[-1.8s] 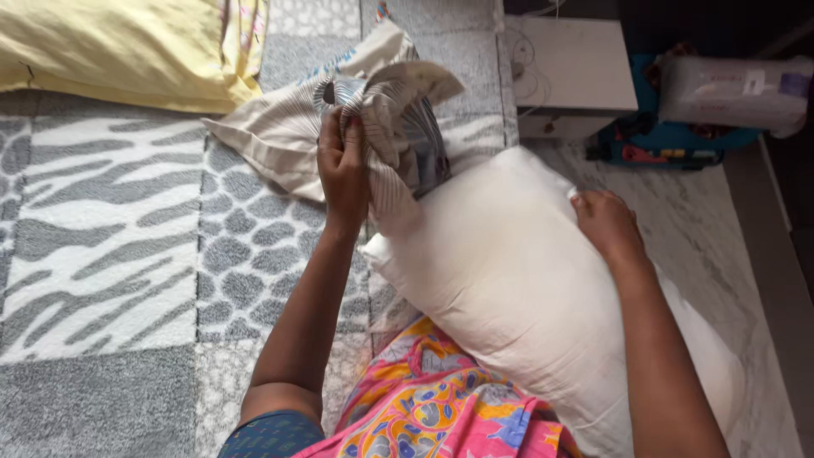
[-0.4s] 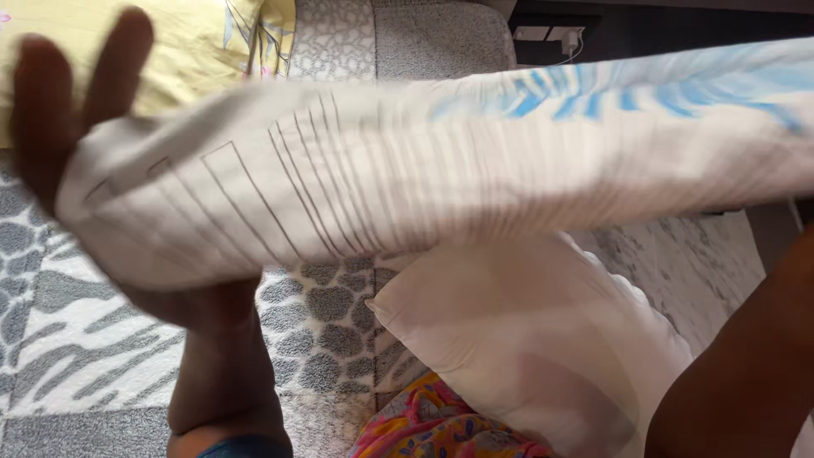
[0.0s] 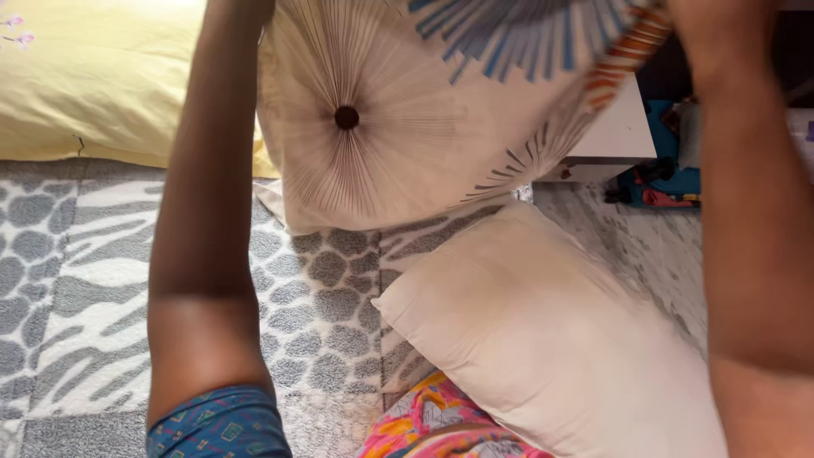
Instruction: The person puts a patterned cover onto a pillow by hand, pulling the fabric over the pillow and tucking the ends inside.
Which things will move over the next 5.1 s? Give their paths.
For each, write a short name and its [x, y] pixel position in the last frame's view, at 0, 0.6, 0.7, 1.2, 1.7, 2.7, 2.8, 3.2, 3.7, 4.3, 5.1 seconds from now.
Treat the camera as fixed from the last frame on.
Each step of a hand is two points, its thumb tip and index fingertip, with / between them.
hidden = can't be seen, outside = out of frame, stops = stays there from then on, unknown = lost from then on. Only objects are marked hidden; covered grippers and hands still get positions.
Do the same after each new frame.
beige pillowcase with blue starburst pattern: [429, 105] [437, 10] [454, 51] [372, 57] [428, 139] [371, 149] [371, 149] [385, 141] [386, 140] [390, 152] [393, 154]
white pillow: [560, 350] [560, 350] [560, 350] [560, 350] [560, 350] [570, 374] [572, 374] [571, 375] [562, 392] [565, 380] [587, 362]

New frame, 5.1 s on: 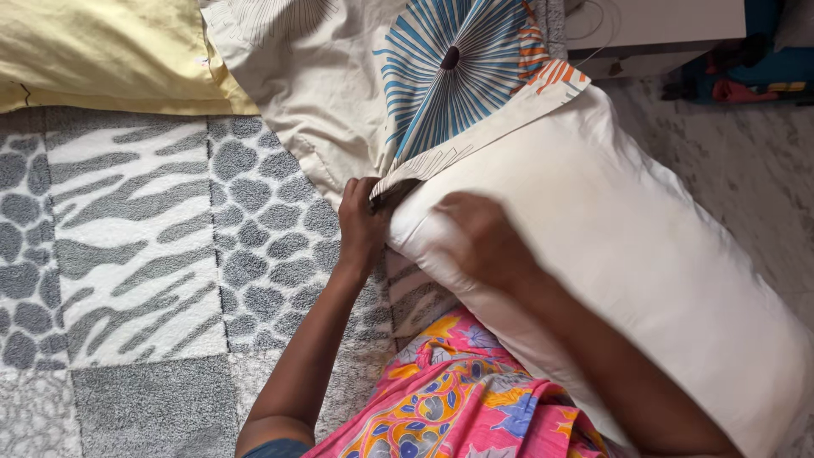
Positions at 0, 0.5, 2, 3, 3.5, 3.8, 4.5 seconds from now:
beige pillowcase with blue starburst pattern: [375, 57] [377, 67] [378, 60] [387, 47] [402, 57] [412, 58] [421, 63]
white pillow: [591, 248] [608, 251] [599, 253] [618, 266] [633, 276] [627, 283] [625, 277]
left hand: [390, 201]/[380, 182] [376, 223]/[373, 200] [392, 188]/[391, 193] [547, 109]/[539, 93] [621, 121]/[614, 114] [585, 135]/[581, 110] [540, 153]/[539, 140]
right hand: [443, 243]/[442, 204] [441, 231]/[433, 190] [397, 223]/[395, 214] [564, 135]/[582, 115] [557, 152]/[566, 130] [555, 153]/[561, 139] [576, 139]/[583, 123]

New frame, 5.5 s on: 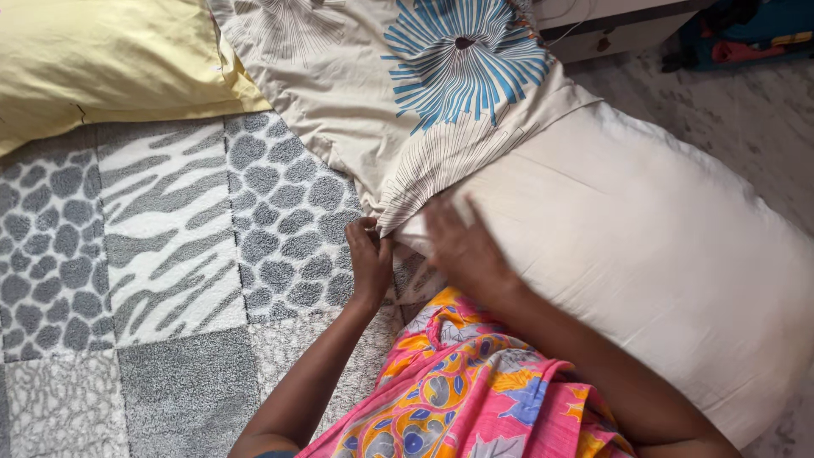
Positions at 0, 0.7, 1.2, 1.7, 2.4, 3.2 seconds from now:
beige pillowcase with blue starburst pattern: [379, 57] [399, 70] [391, 69] [398, 78] [402, 75] [412, 48]
white pillow: [610, 242] [608, 229] [615, 239] [625, 239] [631, 242] [635, 235]
left hand: [387, 233]/[377, 224] [442, 239]/[439, 236] [441, 223]/[419, 208] [478, 253]/[479, 246] [498, 258]/[503, 249] [549, 176]/[547, 130]
right hand: [439, 243]/[436, 210] [444, 230]/[438, 207] [486, 159]/[484, 139] [535, 148]/[519, 137] [569, 146]/[573, 140] [615, 91]/[613, 51]

